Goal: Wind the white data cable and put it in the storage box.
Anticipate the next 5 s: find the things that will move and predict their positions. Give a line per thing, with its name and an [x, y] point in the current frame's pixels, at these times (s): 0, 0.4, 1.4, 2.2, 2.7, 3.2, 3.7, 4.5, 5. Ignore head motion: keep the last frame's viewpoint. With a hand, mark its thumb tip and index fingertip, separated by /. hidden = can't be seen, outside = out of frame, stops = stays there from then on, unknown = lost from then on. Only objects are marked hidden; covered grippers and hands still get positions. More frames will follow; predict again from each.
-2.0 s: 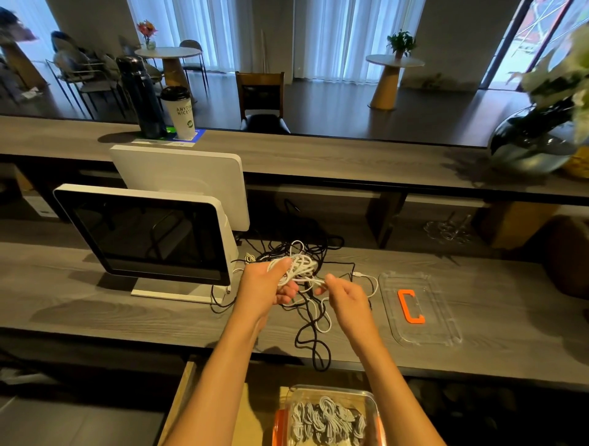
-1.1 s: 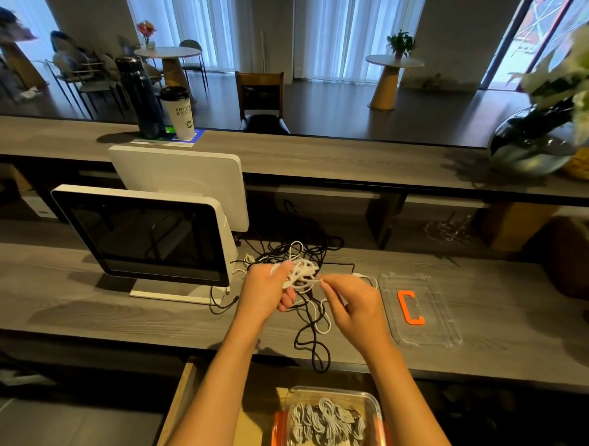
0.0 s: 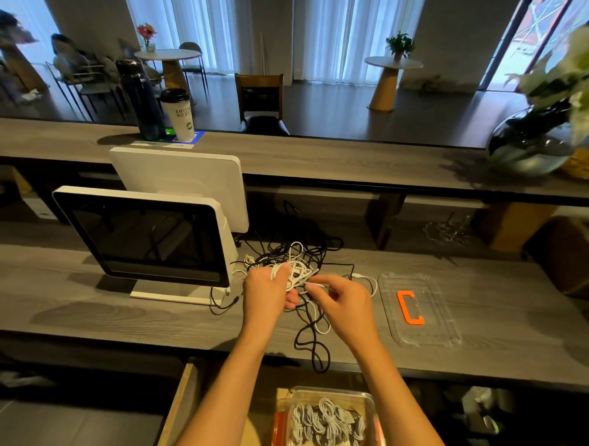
white data cable: [296, 274] [305, 278] [286, 270] [313, 293] [317, 278] [298, 280] [296, 286] [294, 293] [316, 298]
left hand: [284, 264]/[291, 272] [294, 267]/[301, 275] [273, 263]/[277, 268] [313, 276]/[313, 298] [304, 260]/[312, 288] [280, 260]/[283, 288] [286, 269]/[279, 294] [289, 274]/[291, 297] [316, 279]/[307, 302]
right hand: [309, 284]/[306, 280] [322, 276]/[318, 280] [304, 287]/[296, 296] [321, 275]/[311, 275] [315, 276]/[312, 289] [289, 294]/[288, 317] [300, 293]/[307, 305] [301, 292]/[306, 292] [319, 270]/[320, 288]

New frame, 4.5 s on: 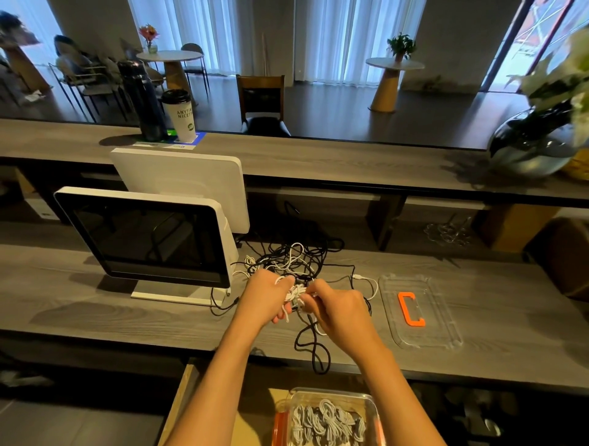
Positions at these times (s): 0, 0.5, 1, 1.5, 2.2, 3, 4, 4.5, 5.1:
white data cable: [294, 294] [316, 300] [312, 279] [312, 286] [312, 279] [316, 293] [312, 280] [313, 283] [310, 298]
left hand: [289, 276]/[292, 298] [316, 280]/[307, 303] [306, 261]/[317, 275] [311, 277]/[320, 289] [311, 289]/[323, 273] [315, 297]/[322, 285] [312, 275]/[320, 275] [316, 279]/[321, 279] [311, 299]/[318, 301]
right hand: [301, 293]/[307, 294] [319, 271]/[321, 290] [325, 268]/[329, 281] [323, 276]/[329, 292] [326, 273]/[320, 274] [327, 273]/[322, 274] [330, 274]/[332, 259] [328, 276]/[325, 264] [324, 298]/[317, 287]

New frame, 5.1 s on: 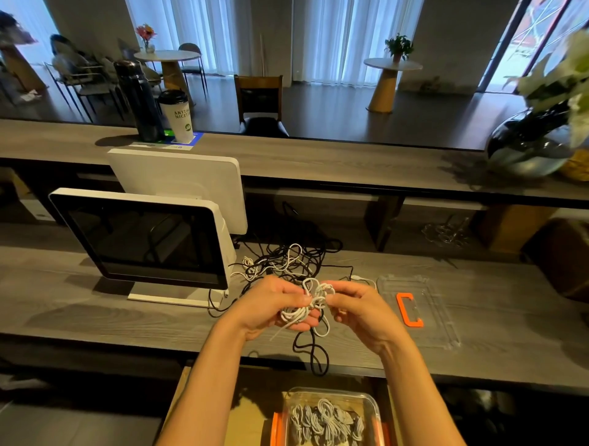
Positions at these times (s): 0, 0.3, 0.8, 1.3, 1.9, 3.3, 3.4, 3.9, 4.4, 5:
white data cable: [308, 301] [310, 296] [318, 305] [329, 334] [316, 422] [300, 423] stops
white data cable: [290, 260] [290, 260] [290, 260] [290, 260] [290, 260] [305, 264] [306, 257] [325, 239] [321, 208] [313, 182]
left hand: [310, 301]/[316, 303] [311, 293]/[320, 299] [321, 302]/[328, 304] [331, 329]/[337, 330] [314, 410]/[325, 412] [286, 287]/[292, 288] [295, 279]/[303, 275] [317, 270]/[321, 279] [297, 245]/[305, 267] [271, 153]/[293, 160]
right hand: [323, 301]/[316, 289] [325, 288]/[321, 283] [330, 286]/[324, 285] [340, 320]/[335, 319] [325, 411]/[313, 414] [310, 300]/[305, 302] [313, 292]/[309, 294] [343, 242]/[338, 247] [369, 207]/[361, 209] [342, 264]/[328, 271]

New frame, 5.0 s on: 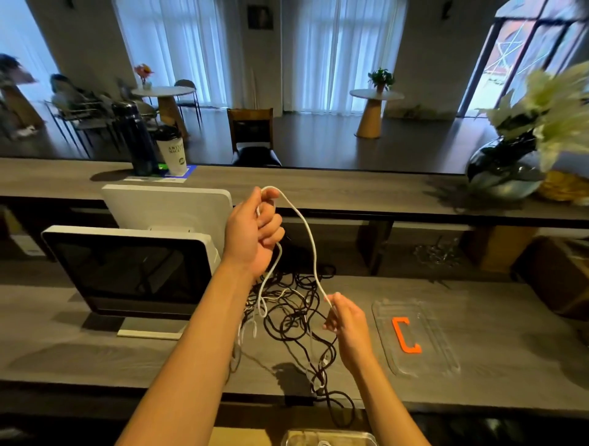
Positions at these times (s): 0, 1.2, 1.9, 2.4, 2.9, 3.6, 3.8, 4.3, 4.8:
white data cable: [299, 216] [283, 198] [315, 267] [302, 303] [282, 287] [295, 325] [299, 325] [305, 314] [276, 332]
left hand: [259, 190]/[280, 196] [267, 182]/[286, 194] [308, 290]/[327, 320] [298, 294]/[308, 315] [271, 281]/[286, 282] [286, 293]/[289, 311] [288, 283]/[293, 301] [293, 320]/[303, 350] [216, 280]/[240, 280]
right hand: [334, 292]/[319, 300] [312, 248]/[271, 266] [314, 255]/[321, 268] [327, 294]/[302, 301] [299, 309]/[286, 322] [352, 274]/[350, 260] [312, 291]/[289, 297] [322, 300]/[331, 321] [306, 335]/[300, 345]

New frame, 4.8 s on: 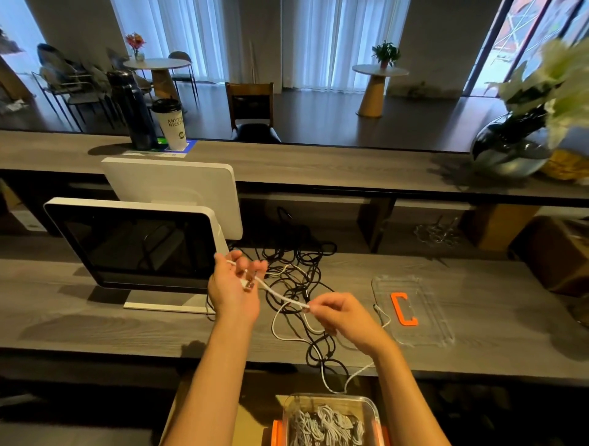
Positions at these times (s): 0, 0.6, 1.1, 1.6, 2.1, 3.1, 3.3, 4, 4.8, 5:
white data cable: [283, 300] [306, 311] [280, 288] [279, 310] [307, 305] [287, 298] [299, 306] [256, 272] [303, 312] [306, 308]
left hand: [223, 251]/[247, 251] [315, 272]/[322, 315] [251, 253]/[273, 259] [258, 252]/[272, 264] [327, 310]/[316, 332] [277, 255]/[287, 279] [306, 270]/[315, 311] [239, 248]/[267, 249] [311, 282]/[313, 328] [330, 315]/[317, 337]
right hand: [311, 304]/[305, 313] [310, 287]/[314, 292] [316, 297]/[316, 303] [313, 297]/[303, 299] [313, 287]/[313, 291] [312, 283]/[305, 285] [313, 277]/[308, 279] [319, 285]/[315, 292] [320, 276]/[317, 281] [319, 278]/[315, 283]

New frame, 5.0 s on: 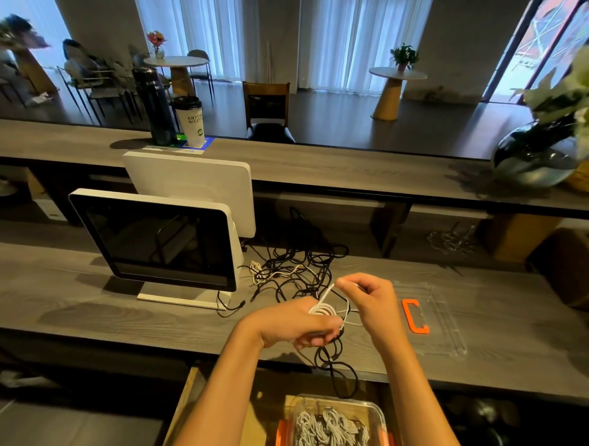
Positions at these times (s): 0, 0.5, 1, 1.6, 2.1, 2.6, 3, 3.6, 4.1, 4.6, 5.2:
white data cable: [321, 310] [279, 269] [272, 286] [316, 299] [267, 268] [297, 282] [315, 313] [289, 277] [260, 270] [301, 266] [335, 283]
left hand: [345, 318]/[332, 339] [266, 246]/[292, 247] [266, 242]/[276, 259] [332, 288]/[332, 317] [245, 241]/[275, 243] [305, 259]/[299, 284] [334, 301]/[332, 330] [281, 255]/[301, 265] [238, 246]/[261, 243] [294, 258]/[313, 249] [330, 263]/[339, 281]
right hand: [335, 280]/[331, 285] [338, 285]/[332, 290] [331, 291]/[322, 289] [336, 281]/[333, 280] [330, 286]/[327, 288] [329, 283]/[325, 279] [326, 293]/[325, 297] [332, 300]/[328, 305] [341, 297]/[328, 288] [318, 265]/[295, 271] [346, 263]/[334, 261]

